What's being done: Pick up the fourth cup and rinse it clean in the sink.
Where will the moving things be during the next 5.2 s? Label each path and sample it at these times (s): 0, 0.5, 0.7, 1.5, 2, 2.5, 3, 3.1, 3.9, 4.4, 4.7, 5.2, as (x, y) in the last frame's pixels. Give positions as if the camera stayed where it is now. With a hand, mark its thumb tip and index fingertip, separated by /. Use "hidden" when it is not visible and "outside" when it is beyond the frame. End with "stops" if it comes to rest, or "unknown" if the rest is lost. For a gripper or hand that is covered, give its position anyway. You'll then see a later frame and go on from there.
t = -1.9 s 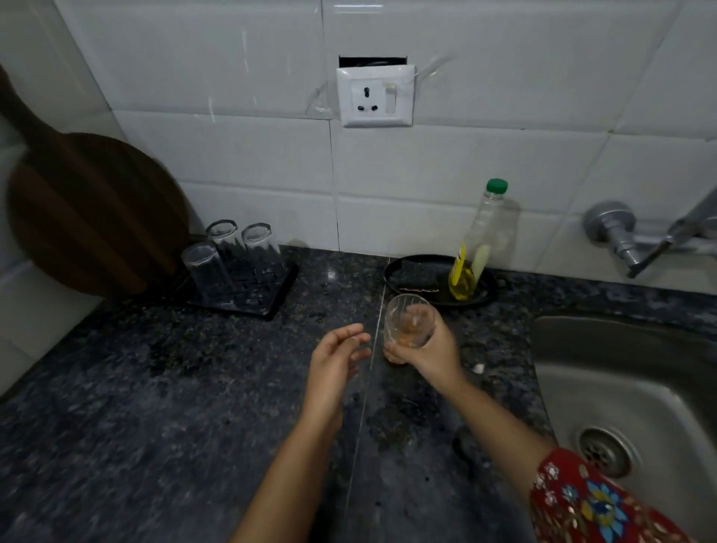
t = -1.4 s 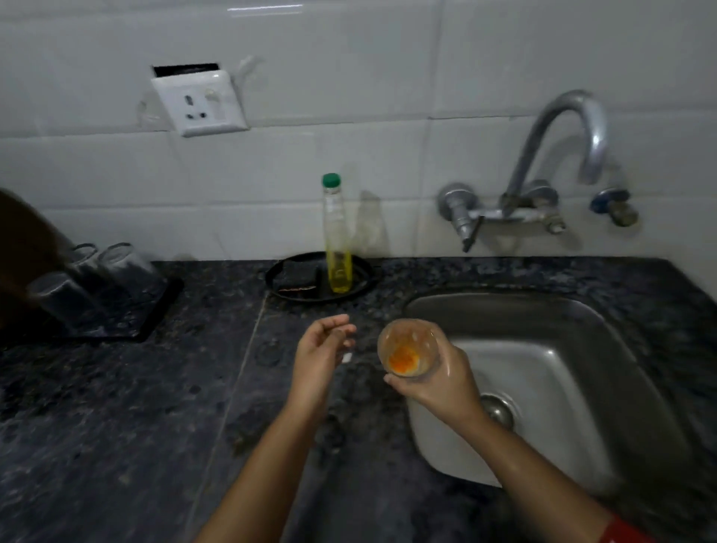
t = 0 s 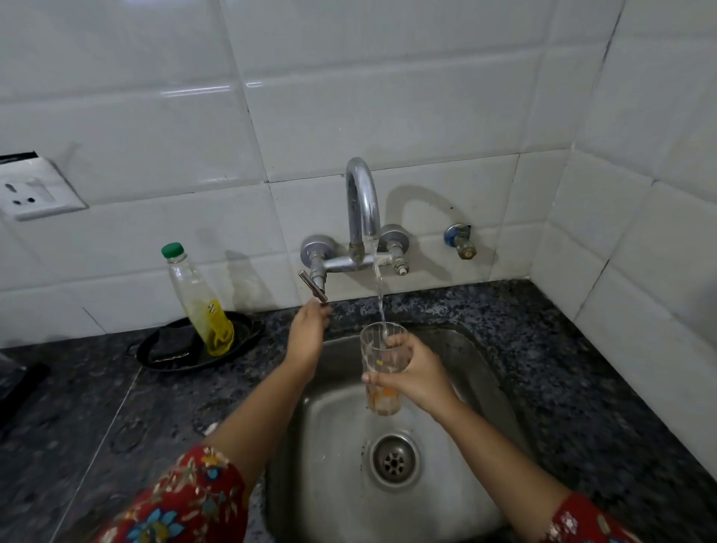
clear ribbed drinking glass: (384, 367) (376, 364) (373, 368) (371, 362) (378, 364) (371, 365) (353, 418) (353, 418) (379, 362) stops
left hand: (320, 302)/(325, 300) (375, 399)/(385, 362) (377, 399)/(383, 353) (387, 381)/(383, 350) (394, 377)/(385, 356) (386, 396)/(386, 355) (316, 427)/(340, 385) (315, 422)/(337, 385) (391, 389)/(390, 356) (389, 399)/(393, 351) (390, 401)/(390, 356) (395, 400)/(395, 352)
right hand: (363, 381)/(385, 347) (376, 384)/(370, 339) (400, 377)/(380, 379) (394, 368)/(388, 369) (383, 392)/(377, 387) (381, 390)/(378, 383) (384, 417)/(367, 413) (390, 413)/(374, 410) (393, 387)/(387, 384) (403, 369)/(393, 370) (396, 393)/(389, 396) (406, 375)/(402, 372)

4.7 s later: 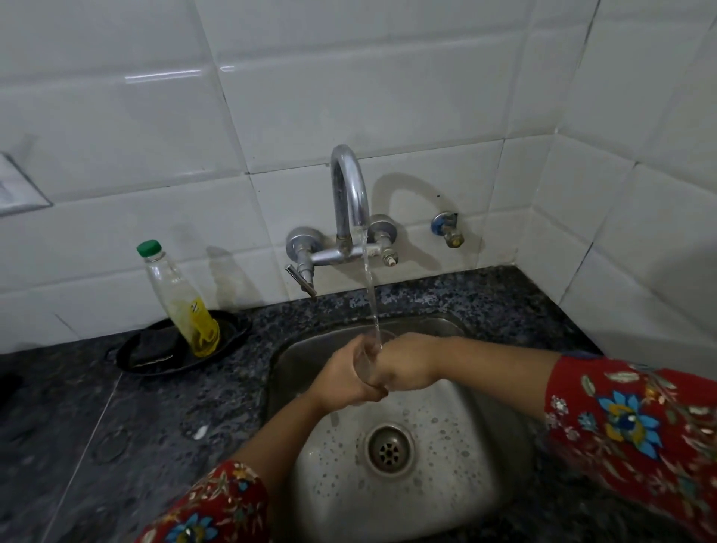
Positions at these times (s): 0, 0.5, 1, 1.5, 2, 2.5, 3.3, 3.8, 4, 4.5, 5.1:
clear ribbed drinking glass: (373, 358) (371, 358) (367, 358) (364, 389) (366, 393) (370, 358) (364, 374) (370, 352) (361, 366) (373, 385) (364, 368)
left hand: (384, 393)/(383, 347) (390, 392)/(388, 343) (383, 392)/(380, 346) (356, 407)/(359, 369) (351, 425)/(355, 381) (392, 369)/(376, 337) (395, 374)/(387, 350) (394, 361)/(382, 347) (393, 362)/(392, 342) (391, 364)/(393, 338) (343, 349)/(364, 351)
right hand: (390, 385)/(383, 388) (399, 366)/(395, 363) (396, 356)/(392, 361) (355, 380)/(353, 381) (386, 386)/(370, 391) (364, 322)/(370, 341) (370, 321)/(375, 341) (367, 321)/(369, 339) (376, 312)/(375, 337) (356, 317)/(370, 348) (375, 329)/(365, 348)

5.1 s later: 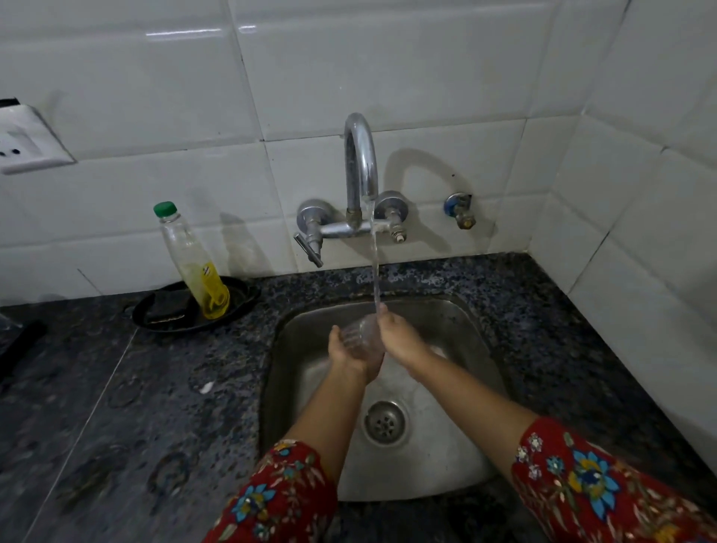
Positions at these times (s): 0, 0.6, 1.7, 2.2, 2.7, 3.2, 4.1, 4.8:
clear ribbed drinking glass: (364, 341) (357, 304) (388, 331) (372, 355) (372, 350) (357, 327) (387, 334) (378, 366)
left hand: (345, 321)/(366, 325) (378, 290)/(379, 301) (375, 279)/(390, 293) (317, 282)/(363, 296) (362, 330)/(373, 348) (340, 311)/(371, 325) (320, 261)/(307, 257) (332, 256)/(317, 238)
right hand: (377, 304)/(367, 322) (377, 338)/(379, 322) (364, 351)/(379, 318) (358, 381)/(353, 346) (366, 356)/(388, 336) (341, 325)/(376, 292) (366, 356)/(380, 323) (365, 379)/(368, 351)

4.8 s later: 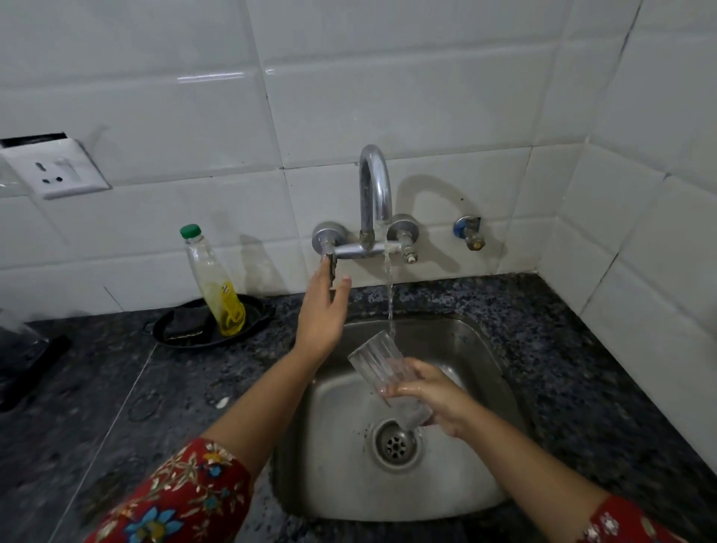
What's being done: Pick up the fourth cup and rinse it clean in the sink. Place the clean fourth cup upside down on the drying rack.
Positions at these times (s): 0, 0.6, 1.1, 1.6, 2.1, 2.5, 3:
clear ribbed drinking glass: (391, 381) (413, 350) (382, 357) (121, 363) outside outside outside
left hand: (348, 273)/(333, 256) (384, 370)/(394, 376) (349, 362)/(352, 354) (25, 371)/(28, 359) outside outside outside
right hand: (379, 394)/(382, 366) (391, 353)/(420, 299) (371, 349)/(399, 322) (138, 338)/(131, 359) outside/(13, 324) outside outside

